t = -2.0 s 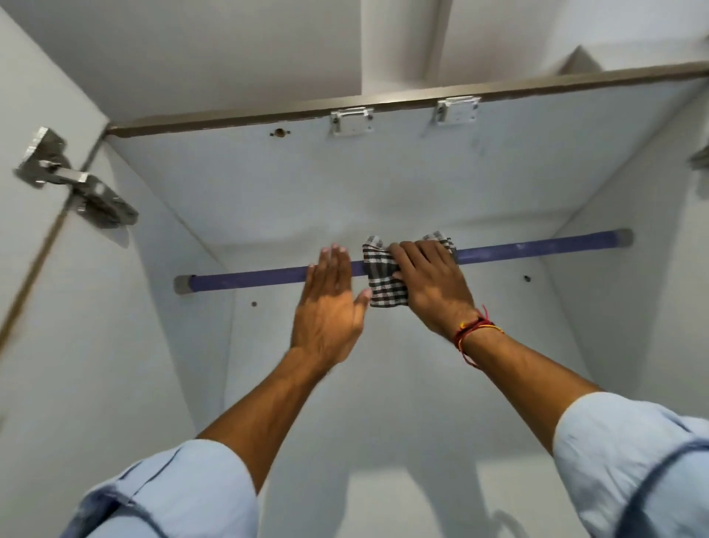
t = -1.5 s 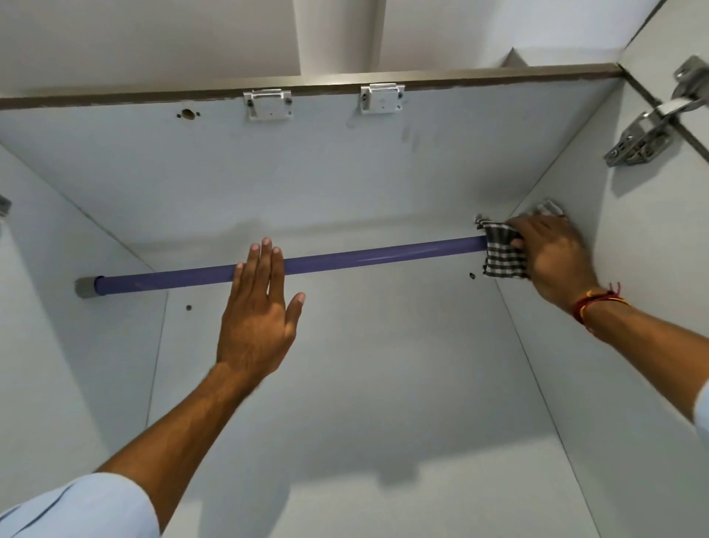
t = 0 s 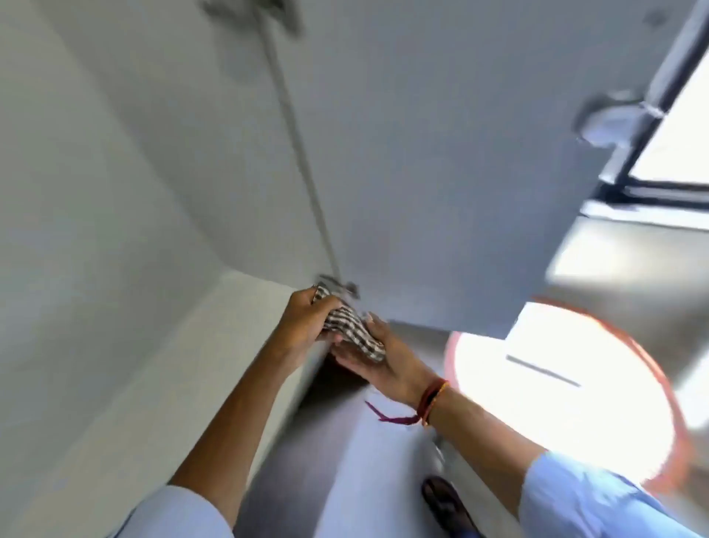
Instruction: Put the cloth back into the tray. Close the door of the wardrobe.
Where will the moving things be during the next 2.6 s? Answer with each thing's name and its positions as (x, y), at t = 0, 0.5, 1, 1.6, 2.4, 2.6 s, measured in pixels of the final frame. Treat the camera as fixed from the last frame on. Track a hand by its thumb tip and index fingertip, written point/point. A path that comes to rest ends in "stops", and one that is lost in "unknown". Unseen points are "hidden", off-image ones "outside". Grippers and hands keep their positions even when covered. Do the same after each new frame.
black and white checkered cloth: (347, 324) (564, 445) (558, 441) (574, 453) hidden hidden
brown wardrobe door with lock: (454, 161) (454, 161) (454, 161) (460, 123) outside outside
left hand: (339, 309)/(344, 310) (535, 436)/(550, 423) (535, 445)/(540, 424) (450, 315)/(450, 292) (441, 75)/outside (413, 47)/outside
right hand: (368, 327)/(352, 330) (582, 469)/(587, 442) (586, 472)/(585, 445) (554, 310)/(572, 287) outside outside

